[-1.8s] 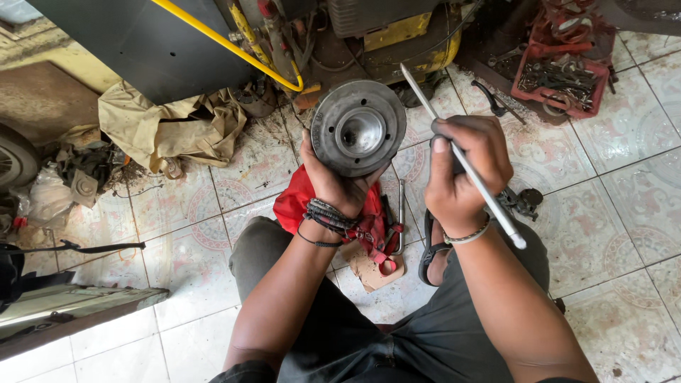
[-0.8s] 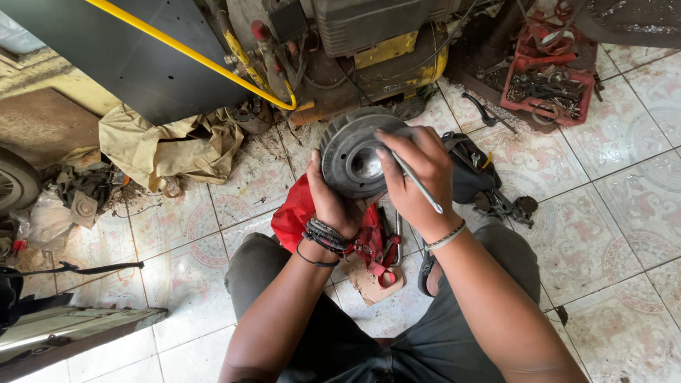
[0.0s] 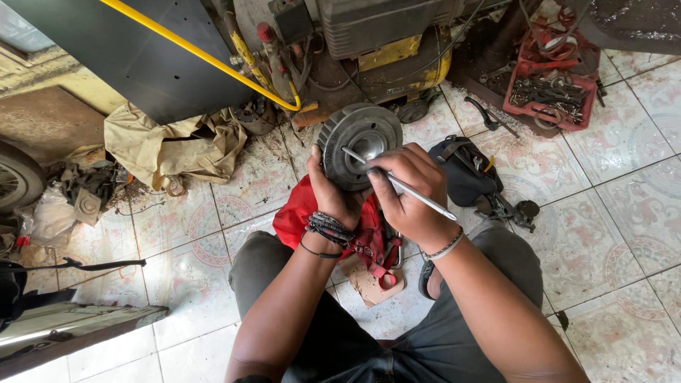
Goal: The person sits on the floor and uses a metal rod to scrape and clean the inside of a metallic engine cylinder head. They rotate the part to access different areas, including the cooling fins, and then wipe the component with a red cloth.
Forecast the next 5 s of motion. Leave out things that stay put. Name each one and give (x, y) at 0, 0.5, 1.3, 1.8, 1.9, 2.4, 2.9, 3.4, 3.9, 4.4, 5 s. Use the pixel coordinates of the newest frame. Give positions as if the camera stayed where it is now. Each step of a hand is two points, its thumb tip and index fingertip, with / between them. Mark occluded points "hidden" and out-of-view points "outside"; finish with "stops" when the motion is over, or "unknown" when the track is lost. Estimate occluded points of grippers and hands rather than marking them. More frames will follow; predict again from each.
long metal rod: (399, 183) (382, 189) (394, 188) (382, 190) (393, 190) (386, 191) (374, 185) (425, 179) (388, 189) (390, 192) (381, 194)
left hand: (313, 143)/(351, 141) (310, 139)/(351, 136) (302, 137)/(342, 133) (321, 145)/(355, 140) (311, 143)/(345, 137) (299, 143)/(334, 132) (316, 145)/(349, 139) (301, 143)/(341, 140) (303, 143)/(337, 134) (309, 145)/(343, 138) (309, 147)/(341, 136)
right hand: (371, 167)/(369, 165) (355, 173)/(350, 166) (371, 175)/(361, 171) (358, 171)/(348, 163) (368, 172)/(356, 166) (369, 178)/(358, 174) (357, 170)/(354, 162) (401, 164)/(395, 162) (364, 175)/(362, 172) (363, 178)/(359, 174) (359, 181)/(357, 176)

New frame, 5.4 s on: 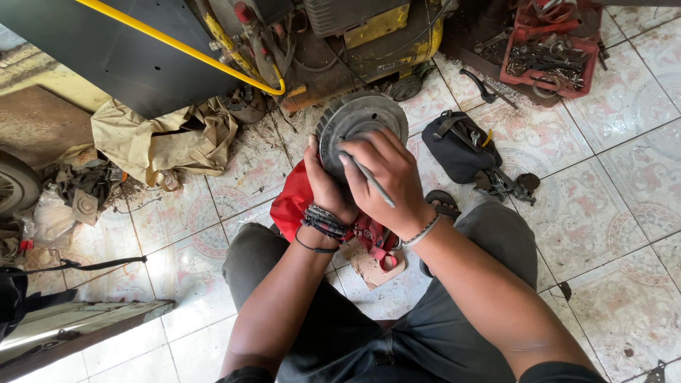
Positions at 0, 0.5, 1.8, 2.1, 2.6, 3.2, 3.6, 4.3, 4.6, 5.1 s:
finned metal cylinder head: (360, 132) (336, 126) (333, 127) (344, 129) (333, 124) (312, 113) (328, 110) (300, 106) (296, 104) (310, 103)
long metal rod: (367, 173) (367, 181) (380, 181) (374, 176) (399, 165) (374, 182) (364, 185) (379, 188) (367, 198) (370, 187)
left hand: (313, 127)/(348, 122) (291, 131)/(324, 118) (280, 128)/(320, 116) (295, 128)/(328, 117) (283, 128)/(327, 121) (269, 131)/(303, 108) (274, 124)/(307, 103) (258, 129)/(297, 105) (257, 124)/(296, 101) (267, 127)/(297, 104)
right hand: (343, 153)/(339, 147) (343, 170)/(334, 159) (356, 166)/(343, 147) (352, 161)/(340, 147) (372, 149)/(363, 139) (349, 166)/(339, 161) (336, 161)/(328, 154) (357, 164)/(345, 160) (344, 177)/(331, 171) (343, 166)/(334, 158)

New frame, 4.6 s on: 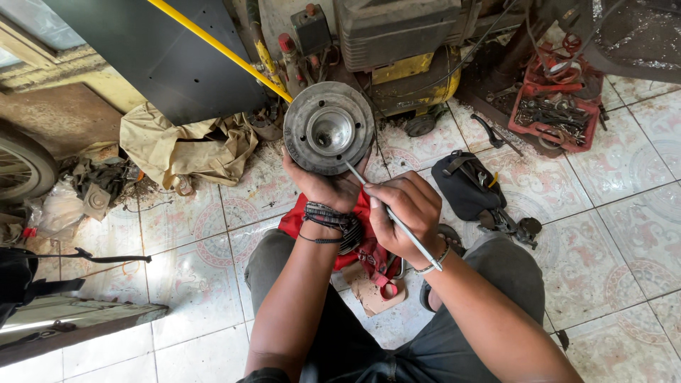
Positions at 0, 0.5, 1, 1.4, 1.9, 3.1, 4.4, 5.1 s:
finned metal cylinder head: (329, 128) (342, 128) (357, 133) (344, 134) (349, 135) (349, 136) (382, 192) (402, 186)
long metal rod: (394, 216) (397, 206) (391, 205) (461, 182) (436, 181) (437, 176) (421, 163) (452, 154)
left hand: (293, 140)/(328, 124) (301, 145)/(329, 127) (305, 141)/(335, 127) (302, 141)/(342, 132) (303, 139)/(345, 128) (301, 141)/(343, 129) (386, 237)/(340, 156) (357, 221)/(335, 135)
right hand: (375, 195)/(363, 188) (375, 185)/(366, 178) (370, 183)/(362, 177) (443, 162)/(437, 156) (417, 160)/(409, 154) (420, 152)/(411, 145) (432, 152)/(413, 150) (434, 157)/(434, 131)

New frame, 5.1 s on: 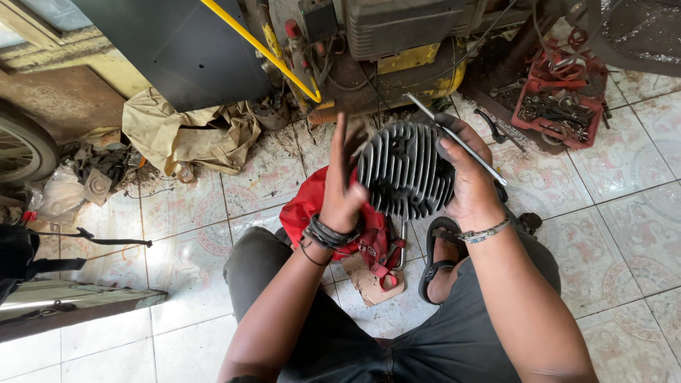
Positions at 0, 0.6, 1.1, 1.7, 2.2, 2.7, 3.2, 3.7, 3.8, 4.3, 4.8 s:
finned metal cylinder head: (405, 170) (389, 162) (385, 156) (382, 149) (380, 148) (377, 147) (382, 151) stops
long metal rod: (456, 138) (481, 124) (484, 137) (425, 156) (432, 149) (430, 158) (437, 151) (437, 152) (441, 150) (464, 146) (439, 145)
left hand: (362, 197)/(340, 116) (334, 134)/(369, 138) (337, 134)/(369, 138) (343, 125)/(372, 129) (338, 124)/(358, 128) (337, 125)/(355, 130) (338, 131)/(352, 139) (340, 125)/(359, 132) (342, 127)/(361, 132) (338, 134)/(362, 135) (344, 135)/(354, 150)
right hand: (438, 140)/(439, 116) (470, 112)/(463, 93) (467, 133)/(435, 127) (395, 134)/(394, 137) (403, 130)/(394, 136) (395, 143)/(388, 149) (405, 131)/(399, 139) (399, 133)/(397, 142) (403, 131)/(399, 140) (419, 128)/(414, 133) (402, 127)/(401, 137)

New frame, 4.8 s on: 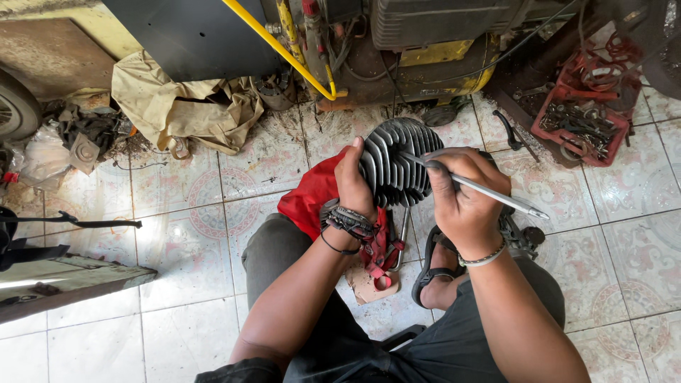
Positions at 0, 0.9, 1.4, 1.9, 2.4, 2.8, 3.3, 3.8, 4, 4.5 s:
long metal rod: (473, 185) (473, 190) (469, 204) (484, 199) (479, 207) (469, 211) (500, 190) (477, 194) (473, 193) (482, 199)
right hand: (434, 159)/(429, 166) (436, 164)/(428, 165) (432, 181)/(426, 174) (450, 176)/(439, 170) (437, 178)/(432, 179) (429, 178)/(427, 179) (454, 159)/(448, 170) (437, 164)/(432, 170) (432, 164)/(429, 169) (442, 166)/(438, 172)

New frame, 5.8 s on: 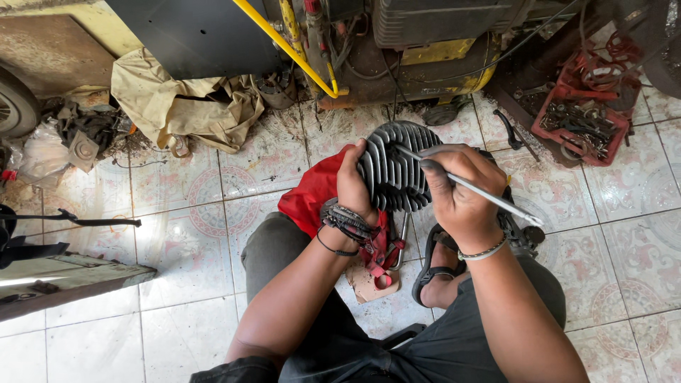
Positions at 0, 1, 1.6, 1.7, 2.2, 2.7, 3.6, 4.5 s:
long metal rod: (469, 185) (474, 192) (469, 191) (469, 189) (477, 196) (481, 169) (469, 192) (477, 204)
right hand: (427, 156)/(426, 164) (433, 166)/(428, 166) (422, 166)/(418, 167) (421, 168)/(416, 167) (434, 171)/(430, 169) (438, 150)/(429, 153) (429, 168)/(417, 164) (434, 174)/(429, 168)

